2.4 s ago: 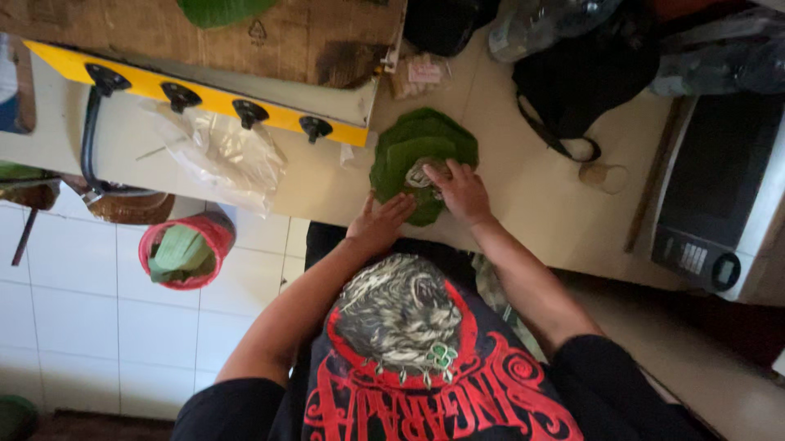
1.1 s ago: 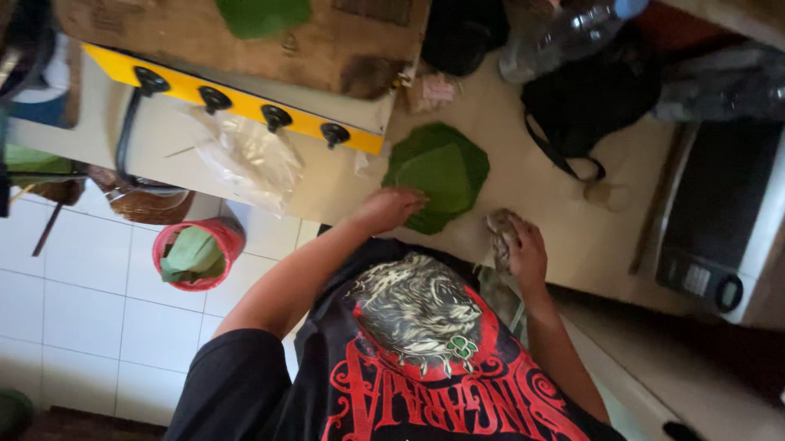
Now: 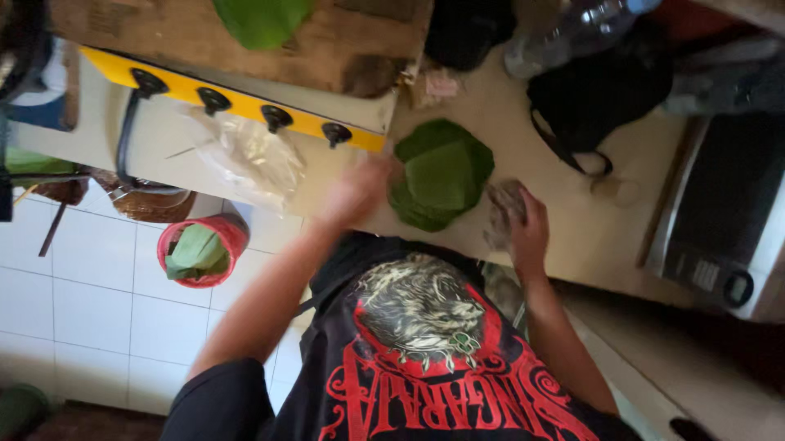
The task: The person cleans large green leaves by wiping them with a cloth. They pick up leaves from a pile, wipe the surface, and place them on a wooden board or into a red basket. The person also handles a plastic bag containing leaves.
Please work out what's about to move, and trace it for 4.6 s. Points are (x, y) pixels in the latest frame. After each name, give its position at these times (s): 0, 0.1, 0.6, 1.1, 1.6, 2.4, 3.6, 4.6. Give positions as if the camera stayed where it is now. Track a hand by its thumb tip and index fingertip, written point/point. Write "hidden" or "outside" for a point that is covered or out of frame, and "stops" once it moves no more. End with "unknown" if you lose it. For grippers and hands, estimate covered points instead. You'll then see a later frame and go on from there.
crumpled grey-brown cloth: (502, 211) (481, 189) (432, 140) (450, 185) (517, 223) (507, 217) (442, 111) (510, 127)
small squarish green banana leaf: (442, 176) (442, 176) (442, 176) (442, 176) (446, 167) (279, 24) outside outside
left hand: (377, 186)/(393, 165) (414, 229)/(430, 209) (415, 238)/(430, 205) (415, 238)/(430, 205) (430, 181)/(429, 146) (258, 35)/(243, 44) (411, 232)/(425, 195) (414, 222)/(427, 190)
right hand: (511, 212)/(522, 190) (492, 194)/(496, 175) (432, 149)/(432, 140) (452, 188)/(463, 170) (524, 221)/(537, 203) (506, 217)/(534, 194) (447, 128)/(435, 113) (509, 132)/(513, 109)

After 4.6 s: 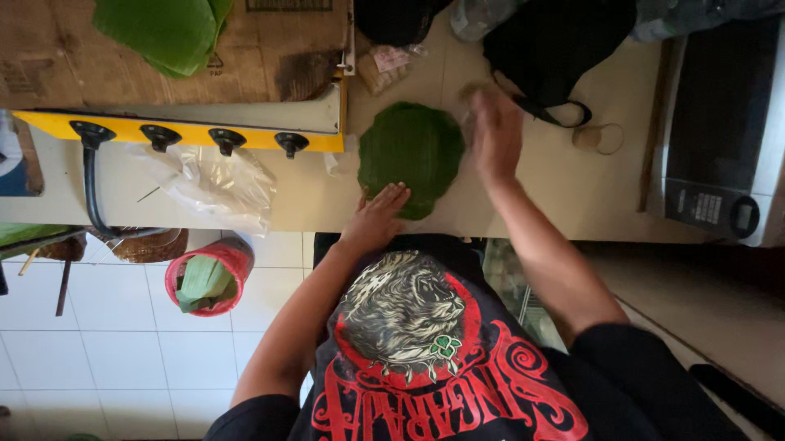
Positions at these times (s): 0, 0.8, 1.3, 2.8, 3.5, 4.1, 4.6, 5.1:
crumpled grey-brown cloth: (476, 110) (465, 214) (494, 199) (408, 159) (430, 98) (455, 99) (403, 170) (464, 216)
round green banana leaf: (411, 159) (411, 159) (404, 166) (151, 36) stops
left hand: (400, 221)/(406, 188) (413, 209)/(423, 166) (393, 197)/(396, 189) (396, 228)/(404, 194) (396, 231)/(404, 194) (395, 230)/(404, 194) (392, 154)/(394, 135) (402, 200)/(407, 163)
right hand: (476, 115)/(474, 91) (475, 225)/(462, 212) (507, 206)/(503, 183) (425, 171)/(415, 151) (436, 115)/(428, 96) (462, 116)/(455, 92) (408, 184)/(387, 177) (483, 226)/(466, 205)

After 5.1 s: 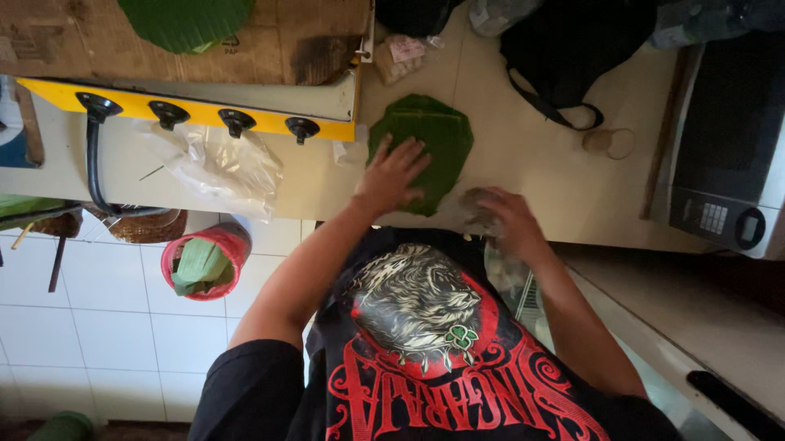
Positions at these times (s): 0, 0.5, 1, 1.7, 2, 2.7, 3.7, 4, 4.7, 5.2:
crumpled grey-brown cloth: (478, 211) (497, 208) (503, 217) (474, 154) (388, 172) (414, 159) (428, 158) (430, 201) (498, 210) (498, 205)
round green banana leaf: (421, 159) (408, 154) (179, 9) (188, 7) (188, 7) (188, 7) (188, 7) (188, 7) (188, 7) hidden
round green banana leaf: hidden hidden (418, 154) (418, 154) (418, 154) (418, 154) (418, 154) (418, 154) (397, 142) outside
left hand: (416, 192)/(424, 155) (399, 181)/(396, 177) (123, 35)/(123, 12) (394, 217)/(406, 196) (402, 222)/(405, 201) (401, 220)/(409, 192) (414, 145)/(415, 121) (412, 174)/(414, 137) (355, 142)/(358, 131) (193, 33)/(198, 17)
right hand: (496, 222)/(481, 199) (505, 211)/(503, 192) (510, 220)/(509, 199) (476, 157)/(479, 133) (405, 188)/(383, 180) (433, 174)/(414, 163) (434, 174)/(417, 160) (451, 215)/(427, 205) (506, 205)/(505, 187) (507, 201)/(507, 184)

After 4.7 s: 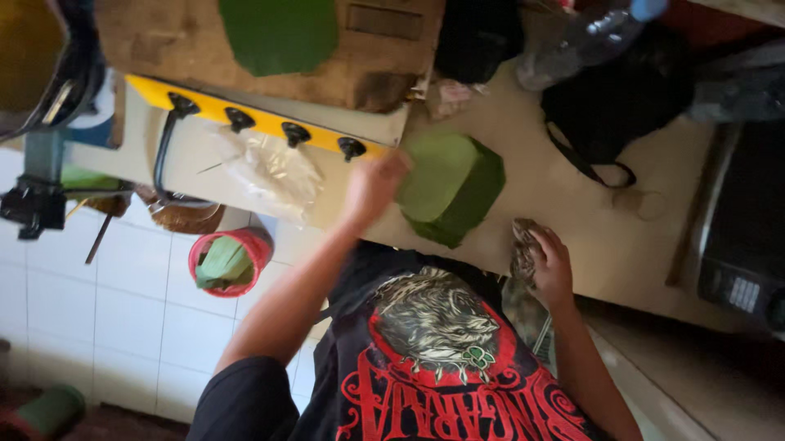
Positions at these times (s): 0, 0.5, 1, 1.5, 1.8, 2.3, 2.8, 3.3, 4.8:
crumpled grey-brown cloth: (524, 251) (524, 247) (490, 206) (440, 146) (471, 135) (498, 147) (450, 195) (457, 236) (508, 237)
round green banana leaf: (437, 174) (279, 26) (277, 40) stops
round green banana leaf: hidden (447, 182) (447, 182) (447, 182) (447, 182) (447, 182) (447, 182) (447, 182) (327, 56)
left hand: (397, 169)/(402, 159) (279, 59)/(287, 47) (416, 237)/(433, 210) (418, 246)/(433, 213) (420, 244)/(434, 213) (422, 243)/(435, 212) (456, 171)/(458, 156) (445, 183)/(457, 159) (291, 113)/(292, 94)
right hand: (532, 248)/(533, 231) (534, 244)/(535, 228) (500, 216)/(500, 198) (451, 169)/(439, 153) (483, 156)/(471, 137) (498, 156)/(490, 144) (431, 206)/(421, 196) (470, 247)/(459, 233) (513, 236)/(522, 220)

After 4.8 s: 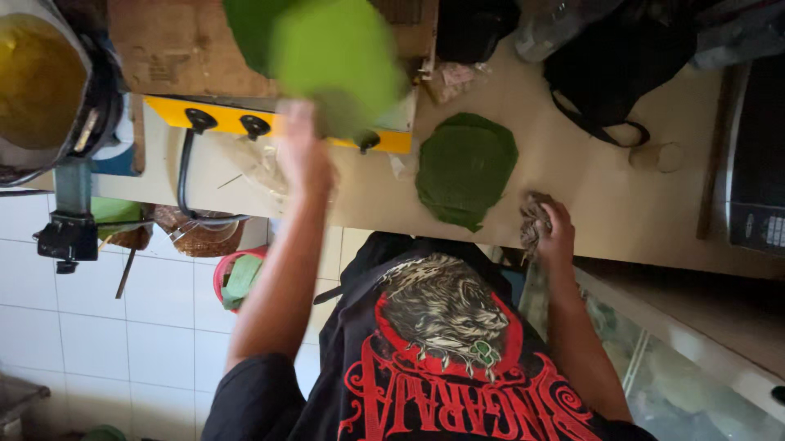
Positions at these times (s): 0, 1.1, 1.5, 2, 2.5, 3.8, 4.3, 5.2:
crumpled grey-brown cloth: (532, 223) (530, 280) (558, 207) (524, 159) (513, 207) (602, 156) (621, 221) (629, 217)
round green banana leaf: (337, 66) (419, 83) (419, 83) (419, 83) (419, 83) (419, 83) (419, 83) hidden
round green banana leaf: (465, 172) (465, 172) (465, 172) (465, 172) (465, 172) (465, 172) (523, 184) (399, 89)
left hand: (309, 124)/(309, 105) (449, 242)/(466, 219) (503, 246)/(517, 207) (517, 256)/(525, 216) (525, 254)/(519, 226) (521, 242)/(536, 211) (520, 203)/(518, 197) (418, 142)/(412, 124)
right hand: (538, 221)/(545, 204) (543, 281)/(559, 269) (564, 222)/(571, 198) (543, 184)/(518, 164) (530, 215)/(511, 207) (603, 162)/(599, 142) (629, 225)/(630, 204) (637, 212)/(643, 191)

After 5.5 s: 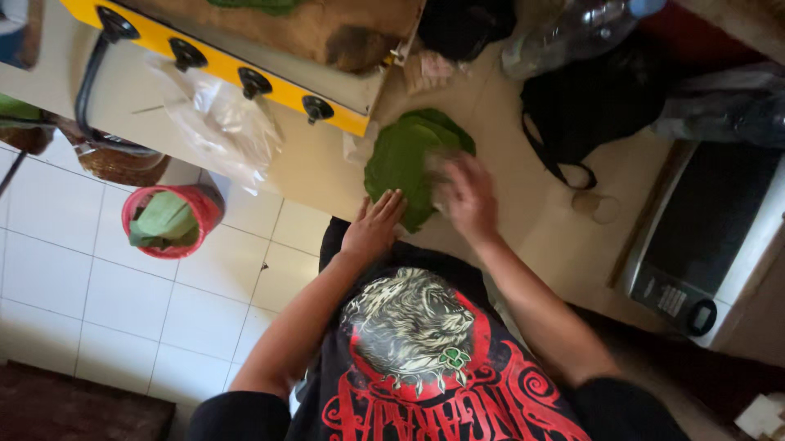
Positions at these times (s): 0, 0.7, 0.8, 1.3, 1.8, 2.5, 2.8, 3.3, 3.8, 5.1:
crumpled grey-brown cloth: (442, 174) (434, 136) (409, 178) (495, 122) (483, 218) (489, 218) (488, 221) (385, 190) (428, 105) (481, 208)
round green banana leaf: (410, 167) (410, 167) (410, 167) (410, 167) (409, 171) (268, 0) (255, 7) (239, 8) stops
left hand: (395, 231)/(402, 201) (403, 241)/(403, 199) (403, 240)/(403, 201) (399, 235)/(404, 195) (400, 217)/(407, 207) (219, 11)/outside (305, 54)/(287, 24) (401, 244)/(399, 209) (404, 246)/(402, 204) (390, 203)/(394, 195)
right hand: (451, 188)/(449, 167) (443, 155)/(431, 136) (429, 190)/(410, 177) (500, 140)/(493, 115) (489, 224)/(496, 204) (492, 223)/(499, 202) (494, 222)/(503, 203) (402, 201)/(386, 190) (438, 128)/(425, 108) (490, 210)/(493, 191)

